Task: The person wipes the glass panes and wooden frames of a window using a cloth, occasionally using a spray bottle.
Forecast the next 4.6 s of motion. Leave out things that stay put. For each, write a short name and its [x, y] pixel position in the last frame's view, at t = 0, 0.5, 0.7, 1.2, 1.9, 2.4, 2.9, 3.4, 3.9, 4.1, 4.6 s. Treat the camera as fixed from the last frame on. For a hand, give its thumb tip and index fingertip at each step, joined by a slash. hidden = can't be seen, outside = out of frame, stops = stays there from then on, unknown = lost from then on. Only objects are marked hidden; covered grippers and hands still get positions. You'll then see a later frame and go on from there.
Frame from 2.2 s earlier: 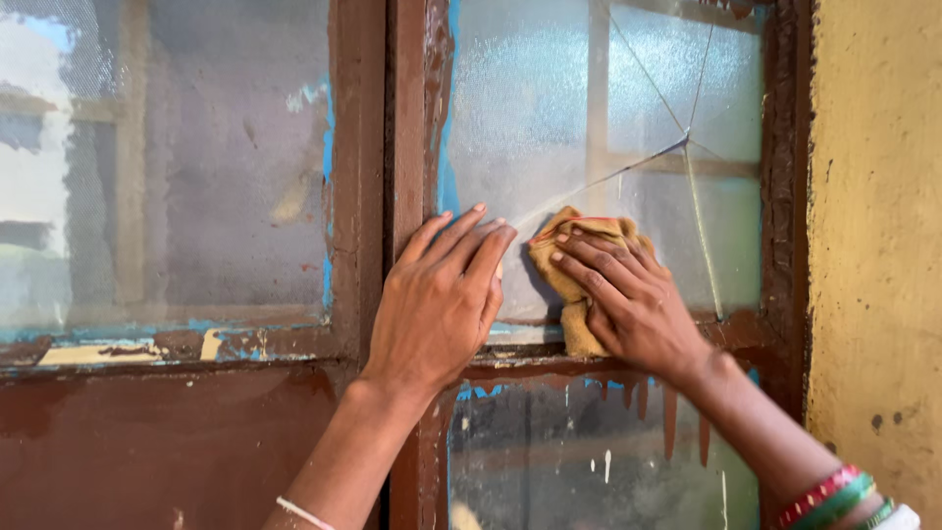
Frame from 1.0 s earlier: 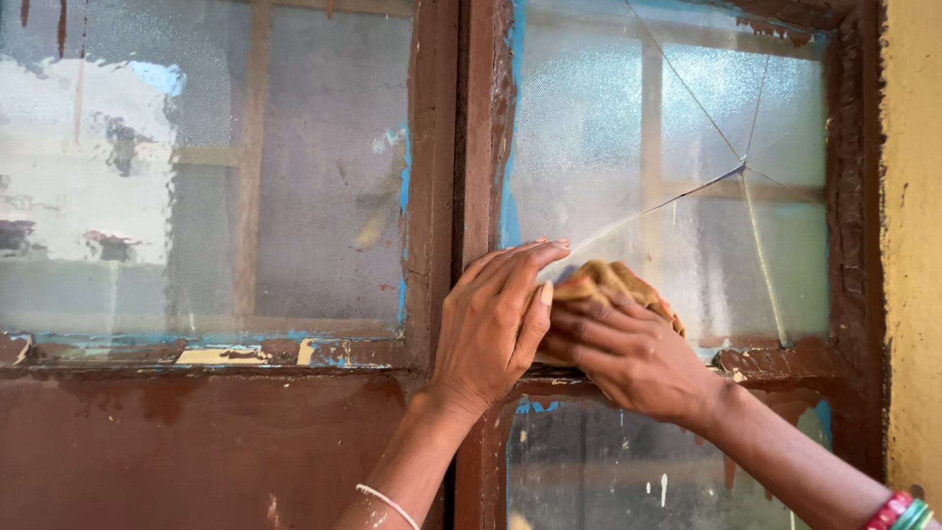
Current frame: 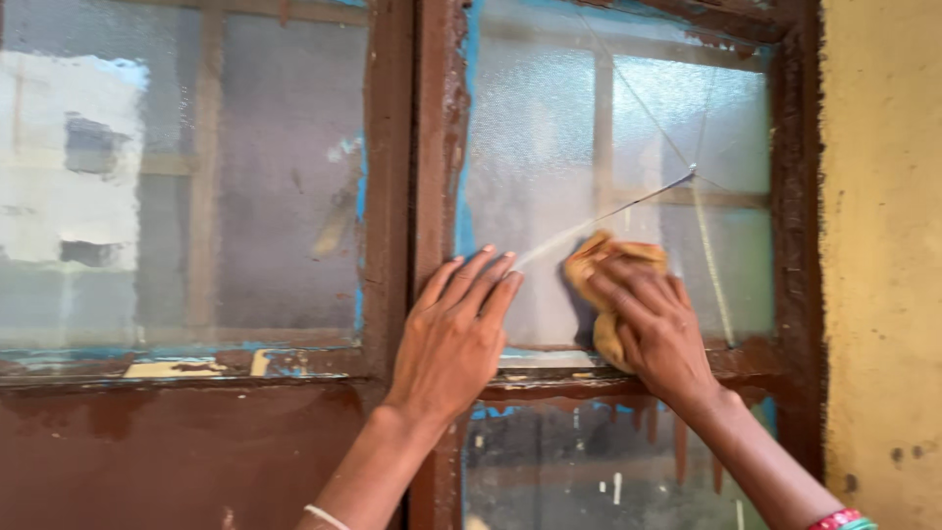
mustard-yellow cloth: [612, 289] [735, 253] [722, 260] [730, 206] [746, 95] [662, 92] [598, 118] [538, 133] [488, 266] [493, 254] [532, 169]
left hand: [495, 317]/[512, 273] [601, 291]/[616, 240] [601, 247]/[617, 194] [604, 233]/[622, 179] [559, 147]/[560, 96] [560, 151]/[560, 103] [514, 136]/[524, 95] [488, 145]/[502, 112] [467, 141]/[479, 99] [466, 147]/[480, 107] [476, 86]/[478, 48]
right hand: [620, 315]/[590, 272] [740, 277]/[728, 223] [713, 270]/[714, 228] [737, 190]/[722, 167] [758, 63]/[756, 32] [675, 69]/[673, 27] [582, 112]/[568, 67] [507, 145]/[482, 117] [476, 292]/[442, 253] [483, 288]/[438, 261] [544, 168]/[519, 131]

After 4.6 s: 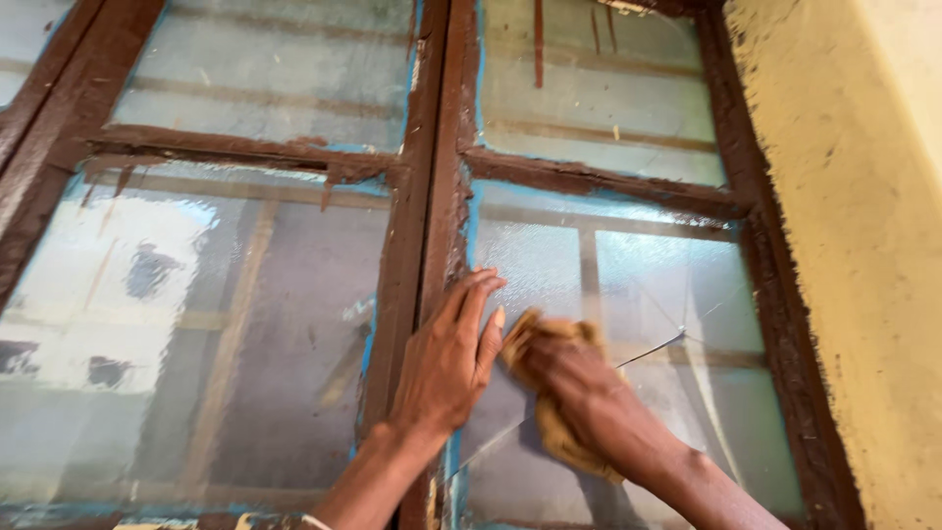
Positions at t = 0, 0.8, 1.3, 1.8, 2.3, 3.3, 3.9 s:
mustard-yellow cloth: [559, 383] [545, 286] [504, 381] [486, 289] [484, 243] [532, 211] [533, 189]
left hand: [497, 314]/[497, 283] [500, 254]/[500, 227] [464, 243]/[477, 210] [398, 209]/[432, 188] [405, 170]/[434, 154] [512, 205]/[504, 170] [509, 215]/[502, 167]
right hand: [571, 380]/[542, 346] [527, 292]/[509, 256] [498, 390]/[468, 352] [471, 301]/[436, 261] [475, 250]/[438, 212] [511, 212]/[505, 174] [520, 171]/[525, 134]

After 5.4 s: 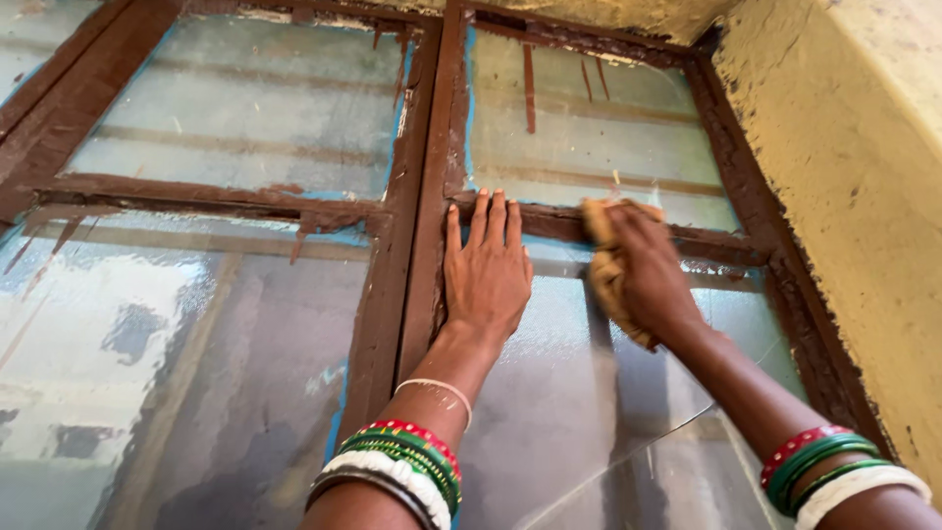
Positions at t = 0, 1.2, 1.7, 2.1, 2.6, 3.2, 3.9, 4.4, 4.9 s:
mustard-yellow cloth: [620, 265] [692, 305] [695, 312] [677, 344] [735, 314] [744, 261] [714, 269] [702, 279] [716, 271]
left hand: [524, 247]/[509, 200] [528, 250]/[513, 200] [516, 263]/[516, 219] [514, 304]/[509, 260] [611, 282]/[600, 232] [624, 267]/[617, 216] [624, 269]/[618, 217] [622, 271]/[618, 221] [620, 261]/[621, 214]
right hand: [626, 254]/[613, 207] [691, 292]/[696, 259] [694, 301]/[700, 268] [684, 346]/[659, 291] [724, 307]/[708, 271] [740, 247]/[741, 209] [702, 253]/[706, 222] [707, 268]/[705, 233] [711, 265]/[702, 227]

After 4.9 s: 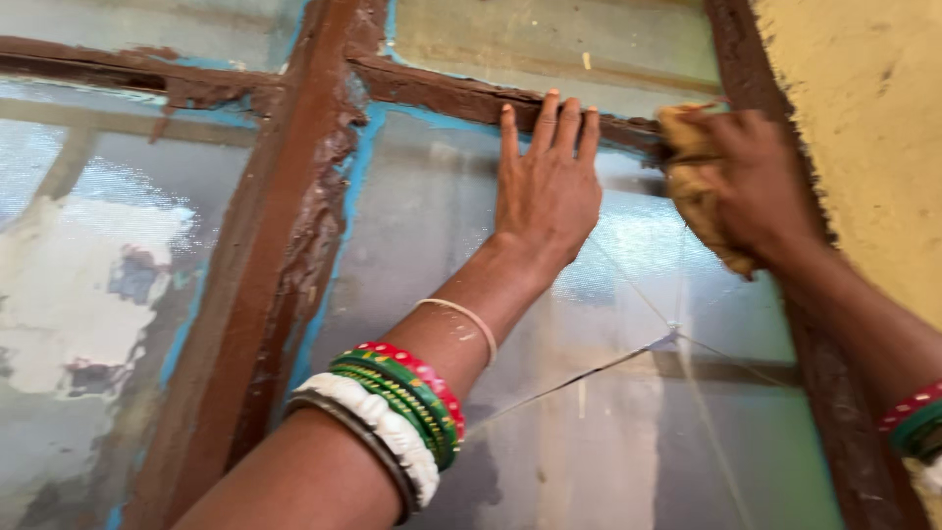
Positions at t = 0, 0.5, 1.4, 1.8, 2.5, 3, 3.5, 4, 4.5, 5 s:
mustard-yellow cloth: [706, 181] [720, 180] [742, 189] [771, 264] [772, 223] [777, 228] [788, 227] [801, 298] [798, 328] [829, 395]
left hand: [585, 164]/[590, 104] [596, 174]/[592, 107] [593, 168]/[595, 108] [594, 179]/[602, 122] [693, 199]/[688, 152] [682, 208]/[684, 163] [696, 219]/[697, 166] [699, 276]/[704, 221] [700, 307]/[706, 247] [712, 365]/[723, 312]
right hand: [701, 173]/[694, 125] [714, 165]/[709, 122] [734, 174]/[726, 124] [755, 240]/[767, 199] [764, 210]/[771, 166] [766, 211]/[767, 175] [771, 223]/[771, 181] [793, 282]/[781, 225] [787, 312]/[774, 248] [810, 389]/[785, 312]

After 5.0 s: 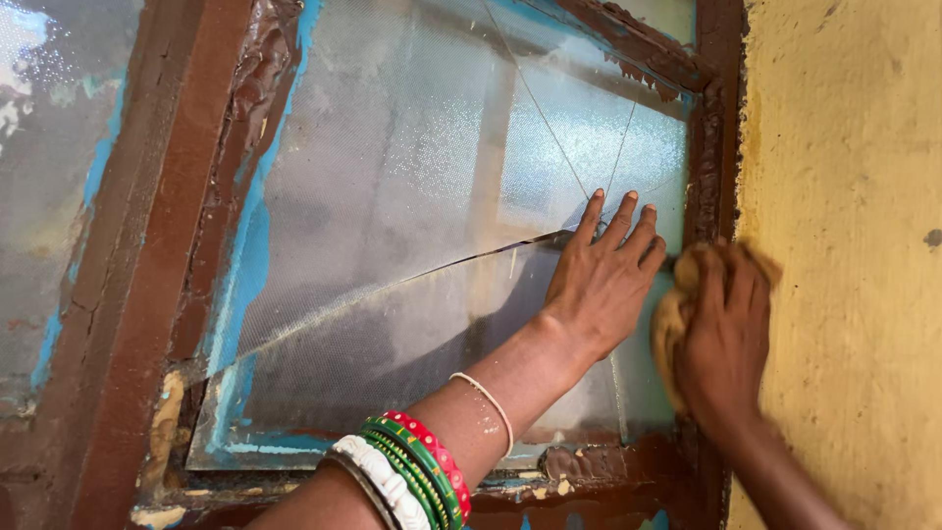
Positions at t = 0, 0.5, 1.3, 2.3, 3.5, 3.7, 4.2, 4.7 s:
mustard-yellow cloth: [704, 317] [709, 408] [701, 452] [706, 275] [707, 202] [738, 104] [722, 86] [695, 60]
left hand: [630, 278]/[654, 236] [639, 298]/[653, 255] [640, 307]/[652, 277] [608, 198]/[625, 181] [609, 22]/outside outside outside outside
right hand: [692, 309]/[702, 248] [711, 422]/[710, 347] [703, 462]/[702, 382] [709, 281]/[718, 225] [729, 179]/[732, 133] [758, 107]/[779, 38] [726, 69]/[744, 29] [722, 1]/[727, 0]

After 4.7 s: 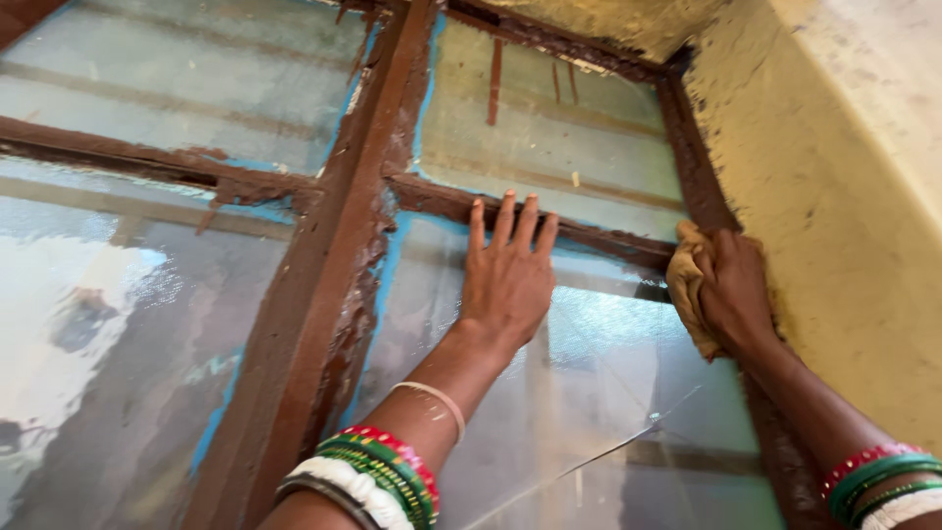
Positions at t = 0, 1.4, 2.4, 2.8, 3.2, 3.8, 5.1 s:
mustard-yellow cloth: [696, 286] [648, 308] [569, 281] [508, 292] [500, 314] [534, 334] [471, 300]
left hand: [545, 260]/[549, 214] [529, 296]/[534, 246] [420, 304]/[438, 254] [424, 307]/[439, 260] [427, 311]/[443, 266] [415, 317]/[438, 272] [440, 268]/[438, 215]
right hand: [699, 245]/[703, 242] [644, 295]/[638, 254] [565, 264]/[564, 229] [506, 291]/[490, 246] [498, 328]/[487, 281] [528, 348]/[518, 298] [428, 303]/[432, 255]

